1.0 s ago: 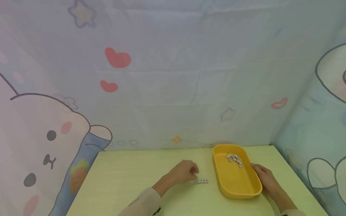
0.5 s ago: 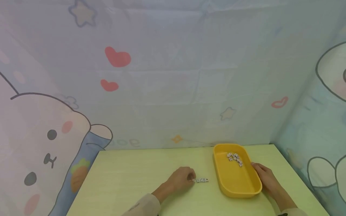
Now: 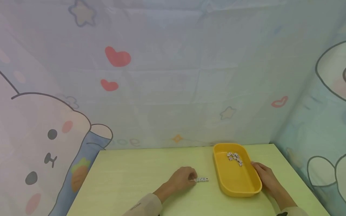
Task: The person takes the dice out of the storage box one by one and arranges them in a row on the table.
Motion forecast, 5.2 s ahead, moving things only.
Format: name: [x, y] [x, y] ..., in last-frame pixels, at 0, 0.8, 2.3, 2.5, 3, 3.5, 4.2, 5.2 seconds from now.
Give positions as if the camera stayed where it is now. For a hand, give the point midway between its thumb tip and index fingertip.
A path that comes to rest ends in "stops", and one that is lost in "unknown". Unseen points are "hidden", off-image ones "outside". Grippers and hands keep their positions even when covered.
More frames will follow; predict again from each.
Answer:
left hand: [193, 176] [194, 177] [194, 177] [194, 177] [194, 177] [202, 167] [228, 158] [237, 168]
right hand: [245, 159] [243, 152] [241, 158] [241, 157] [242, 158] stops

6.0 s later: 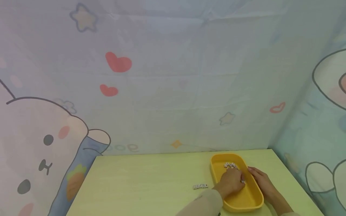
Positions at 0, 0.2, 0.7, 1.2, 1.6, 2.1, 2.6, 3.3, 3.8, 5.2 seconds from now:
small white die: [243, 182] [246, 179] [221, 172] [193, 182] [191, 187] stops
left hand: [238, 178] [242, 176] [219, 170] [191, 178] [188, 182] [190, 183] [190, 184] [202, 171] [217, 161] [225, 166]

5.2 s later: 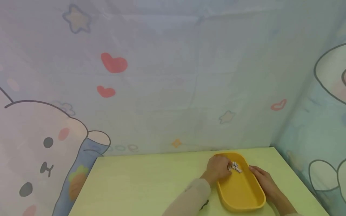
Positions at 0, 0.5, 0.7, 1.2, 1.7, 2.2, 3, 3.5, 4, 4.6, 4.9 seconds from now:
small white die: [230, 169] [230, 173] [230, 173] [233, 171] [230, 160] [201, 170] [188, 188] stops
left hand: [226, 164] [225, 168] [225, 169] [228, 167] [226, 158] [199, 166] [186, 183] [187, 183] [199, 165] [216, 158] [224, 159]

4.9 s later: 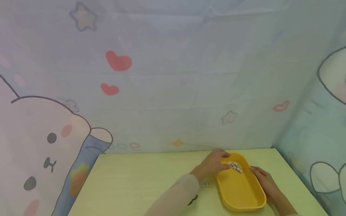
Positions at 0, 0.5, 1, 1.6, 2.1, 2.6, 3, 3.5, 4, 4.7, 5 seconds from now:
small white die: hidden hidden hidden hidden [230, 168] [209, 167] [192, 177] [187, 185] stops
left hand: [225, 158] [227, 160] [225, 162] [221, 166] [227, 164] [207, 164] [190, 174] [185, 181] [186, 181] [191, 177] [199, 169]

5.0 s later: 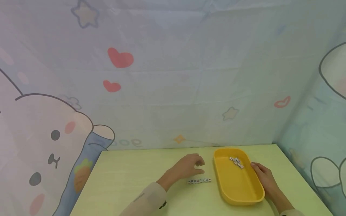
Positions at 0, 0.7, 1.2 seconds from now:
left hand: [200, 165] [229, 159] unknown

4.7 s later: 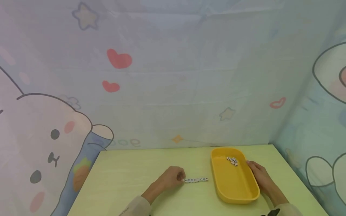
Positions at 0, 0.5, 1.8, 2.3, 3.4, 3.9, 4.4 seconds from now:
left hand: [182, 176] [183, 177] [224, 156] [231, 160] [229, 165] [230, 162] [222, 157]

